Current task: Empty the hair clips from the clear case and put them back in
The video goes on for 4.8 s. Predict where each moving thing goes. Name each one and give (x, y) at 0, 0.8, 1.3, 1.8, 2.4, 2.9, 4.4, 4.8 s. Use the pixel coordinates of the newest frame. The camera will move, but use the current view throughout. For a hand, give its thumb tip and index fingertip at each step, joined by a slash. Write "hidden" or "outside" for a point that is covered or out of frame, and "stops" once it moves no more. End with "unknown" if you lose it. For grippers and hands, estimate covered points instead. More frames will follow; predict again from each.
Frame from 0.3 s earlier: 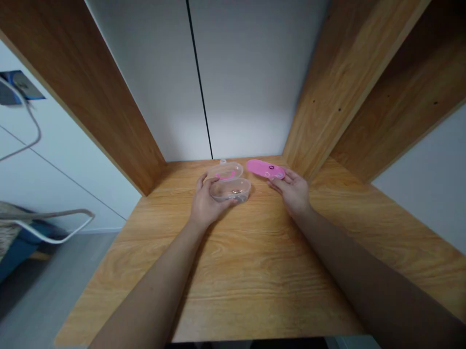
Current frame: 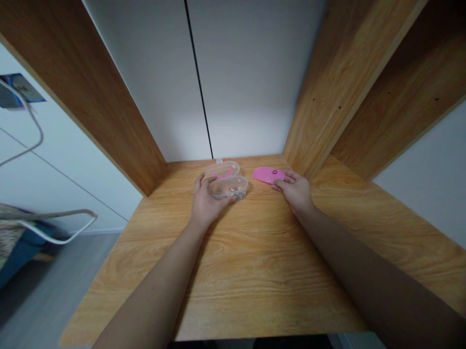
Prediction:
clear plastic case with pink handle: (226, 182) (226, 183) (226, 183) (226, 183) (226, 183) (226, 183) (236, 187) (239, 188)
pink oval tray: (269, 175) (264, 179) (262, 178) (256, 179) (273, 174) (283, 175) stops
tiny dark metal clip: (275, 173) (269, 176) (264, 183) (261, 186) (261, 186) (261, 186) hidden hidden
left hand: (233, 198)/(218, 180) (233, 198)/(218, 179) (234, 198)/(218, 180) (234, 199)/(218, 180) (233, 198)/(217, 179) (234, 198)/(218, 179) (244, 207)/(211, 166) (244, 209)/(233, 176)
right hand: (274, 181)/(279, 172) (276, 177)/(283, 171) (274, 177)/(280, 171) (269, 182)/(269, 176) (286, 175)/(290, 171) (292, 175)/(290, 170) (252, 195)/(248, 179) (258, 188)/(254, 186)

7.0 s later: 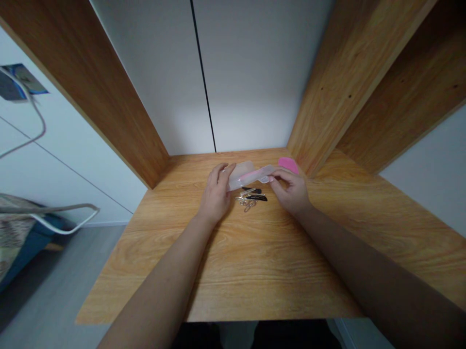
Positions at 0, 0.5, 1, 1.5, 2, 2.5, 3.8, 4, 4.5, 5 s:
clear plastic case with pink handle: (246, 175) (245, 176) (251, 175) (249, 177) (226, 167) (232, 173) stops
black snap hair clip: (252, 190) (252, 190) (252, 190) (252, 190) (252, 190) (257, 195) (266, 189) (267, 186) hidden hidden
gold pearl hair clip: (248, 194) (248, 194) (248, 194) (248, 194) (248, 194) (248, 194) (248, 194) (248, 194) (252, 202) (253, 203)
left hand: (227, 189)/(235, 166) (240, 192)/(229, 166) (250, 200)/(235, 169) (248, 200)/(239, 167) (233, 182)/(213, 168) (235, 184)/(222, 172) stops
right hand: (268, 178)/(264, 179) (265, 180)/(265, 164) (265, 180)/(263, 159) (264, 180)/(261, 161) (254, 197)/(250, 179) (251, 204)/(246, 196) (257, 189)/(251, 190) (259, 188)/(254, 187) (251, 206)/(249, 199) (252, 206)/(248, 201)

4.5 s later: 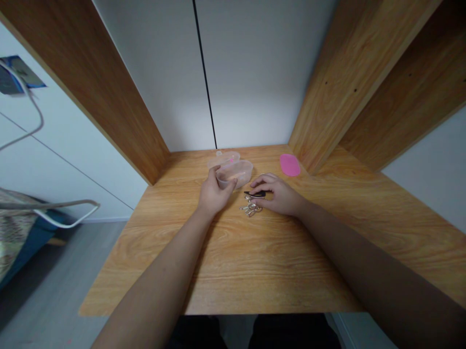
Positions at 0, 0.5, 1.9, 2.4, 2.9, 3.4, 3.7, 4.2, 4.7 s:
clear plastic case with pink handle: (232, 170) (233, 170) (233, 171) (232, 171) (233, 170) (233, 171) (233, 171) (234, 170) (242, 173)
gold pearl hair clip: (253, 198) (254, 198) (256, 191) (257, 195) (257, 196) (256, 196) (256, 194) (257, 195) (255, 182)
left hand: (235, 180)/(222, 167) (235, 180)/(222, 167) (236, 180)/(222, 168) (235, 180)/(221, 168) (235, 180)/(222, 167) (235, 180)/(222, 168) (235, 180)/(222, 168) (236, 181)/(223, 167) (242, 185)/(232, 167)
right hand: (252, 202)/(250, 196) (253, 203)/(249, 197) (253, 193)/(248, 189) (254, 197)/(247, 187) (253, 196)/(248, 191) (253, 197)/(251, 195) (254, 194)/(251, 193) (253, 197)/(250, 196) (257, 185)/(254, 182)

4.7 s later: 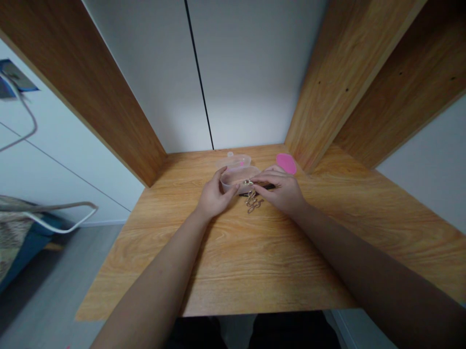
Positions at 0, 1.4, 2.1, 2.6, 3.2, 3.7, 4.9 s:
gold pearl hair clip: (250, 182) (238, 181) (239, 182) (239, 180) (239, 179) (243, 184) (246, 188)
gold openwork hair clip: (253, 204) (253, 204) (253, 204) (253, 204) (251, 199) (259, 176) (248, 181)
left hand: (238, 185)/(228, 168) (234, 182)/(225, 167) (230, 182)/(225, 166) (229, 181)/(226, 167) (231, 182)/(226, 168) (237, 190)/(233, 172) (241, 196)/(238, 177)
right hand: (253, 185)/(250, 182) (268, 166)/(262, 167) (267, 171)/(269, 185) (253, 205)/(248, 192) (251, 199)/(252, 199) (263, 179)/(257, 177) (256, 181)/(251, 181)

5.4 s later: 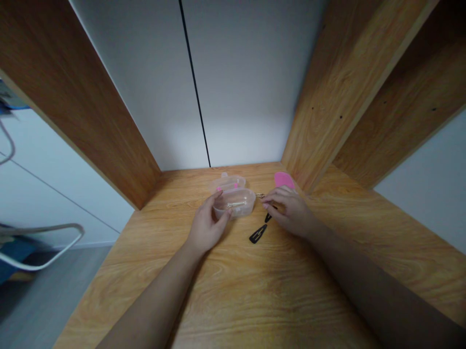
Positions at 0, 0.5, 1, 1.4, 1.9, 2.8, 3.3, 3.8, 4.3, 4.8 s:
clear plastic case with pink handle: (234, 198) (230, 197) (231, 197) (231, 197) (230, 197) (230, 196) (230, 197) (230, 197) (237, 200) (243, 206)
black snap hair clip: (268, 217) (266, 214) (257, 235) (259, 233) (256, 233) (253, 233) (256, 231) (256, 232) (252, 212) (256, 202)
black snap hair clip: (258, 234) (258, 234) (258, 234) (256, 239) (255, 238) (254, 238) (255, 234) (255, 237) (252, 215) (255, 205)
gold pearl hair clip: (237, 204) (233, 203) (233, 203) (233, 203) (233, 203) (233, 202) (233, 203) (233, 203) (240, 207) (245, 214)
gold openwork hair clip: (240, 207) hidden hidden hidden hidden hidden hidden hidden (242, 210) (246, 216)
left hand: (229, 210)/(223, 192) (226, 208)/(220, 192) (227, 208)/(220, 191) (227, 208)/(220, 192) (227, 208)/(220, 192) (227, 209)/(220, 192) (227, 209)/(219, 192) (227, 209)/(220, 191) (233, 215)/(227, 194) (237, 223)/(234, 200)
right hand: (266, 204)/(260, 205) (268, 214)/(267, 215) (262, 231)/(259, 238) (261, 234)/(253, 232) (263, 234)/(264, 234) (262, 233)/(263, 232) (264, 234)/(257, 227) (262, 232)/(260, 233) (262, 214)/(259, 213) (265, 206)/(262, 204)

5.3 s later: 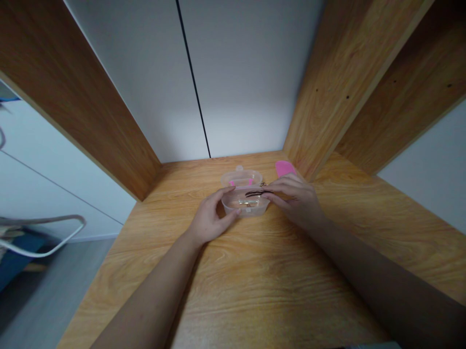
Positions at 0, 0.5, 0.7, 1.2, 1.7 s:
pink oval tray: (285, 170) (285, 170) (285, 170) (284, 174) (243, 179)
black snap hair clip: (256, 193) (253, 203) (253, 203) (249, 200) (247, 198)
black snap hair clip: (256, 195) (253, 205) (253, 204) (249, 202) (247, 200)
left hand: (239, 211)/(236, 189) (239, 210)/(236, 189) (239, 211)/(236, 189) (236, 207)/(233, 186) (234, 204)/(220, 177)
right hand: (264, 194)/(261, 189) (278, 183)/(275, 175) (279, 183)/(278, 179) (286, 185)/(286, 186) (271, 189)/(267, 190)

